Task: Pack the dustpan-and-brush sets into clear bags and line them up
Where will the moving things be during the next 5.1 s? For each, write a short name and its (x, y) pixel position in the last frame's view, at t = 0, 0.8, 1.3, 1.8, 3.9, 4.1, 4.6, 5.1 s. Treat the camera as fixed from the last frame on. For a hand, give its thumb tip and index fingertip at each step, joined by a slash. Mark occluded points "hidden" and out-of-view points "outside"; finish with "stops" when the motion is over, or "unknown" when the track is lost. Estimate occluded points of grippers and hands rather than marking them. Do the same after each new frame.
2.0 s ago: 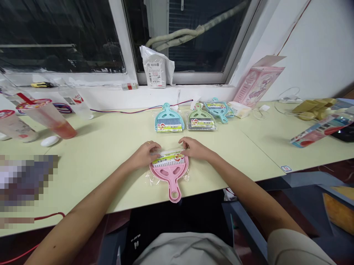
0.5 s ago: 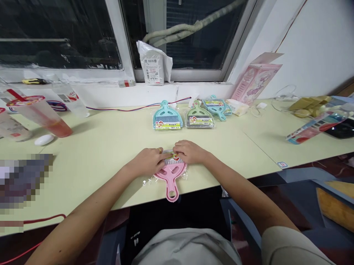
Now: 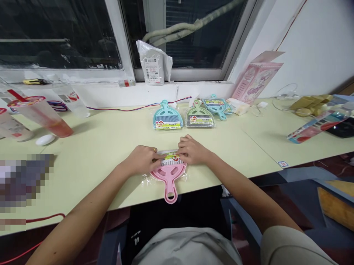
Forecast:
pink dustpan-and-brush set in a clear bag: (169, 171) (169, 171) (169, 171) (171, 167) (134, 121) stops
left hand: (159, 159)/(165, 159) (156, 159)/(169, 160) (158, 158)/(166, 161) (151, 156)/(151, 159) (141, 130)/(143, 118) (140, 130)/(142, 125) (165, 145)/(161, 149) (167, 145)/(162, 149)
right hand: (179, 155)/(176, 157) (176, 159)/(171, 160) (178, 157)/(173, 159) (183, 151)/(182, 152) (175, 143)/(181, 145) (172, 144)/(177, 148) (173, 144)/(177, 147) (171, 143)/(174, 146)

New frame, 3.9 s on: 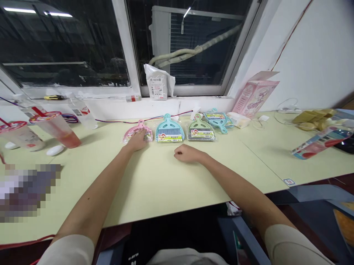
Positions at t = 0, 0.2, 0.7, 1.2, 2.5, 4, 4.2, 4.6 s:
left hand: (145, 142)/(147, 131) (144, 143)/(145, 138) (167, 158)/(163, 162) (169, 158)/(165, 162) (163, 148)/(161, 152) (147, 140)/(150, 139) (146, 142)/(149, 141) (146, 147)/(148, 143)
right hand: (177, 156)/(183, 159) (174, 157)/(179, 161) (175, 157)/(179, 160) (173, 156)/(176, 159) (173, 153)/(177, 157) (177, 145)/(181, 151) stops

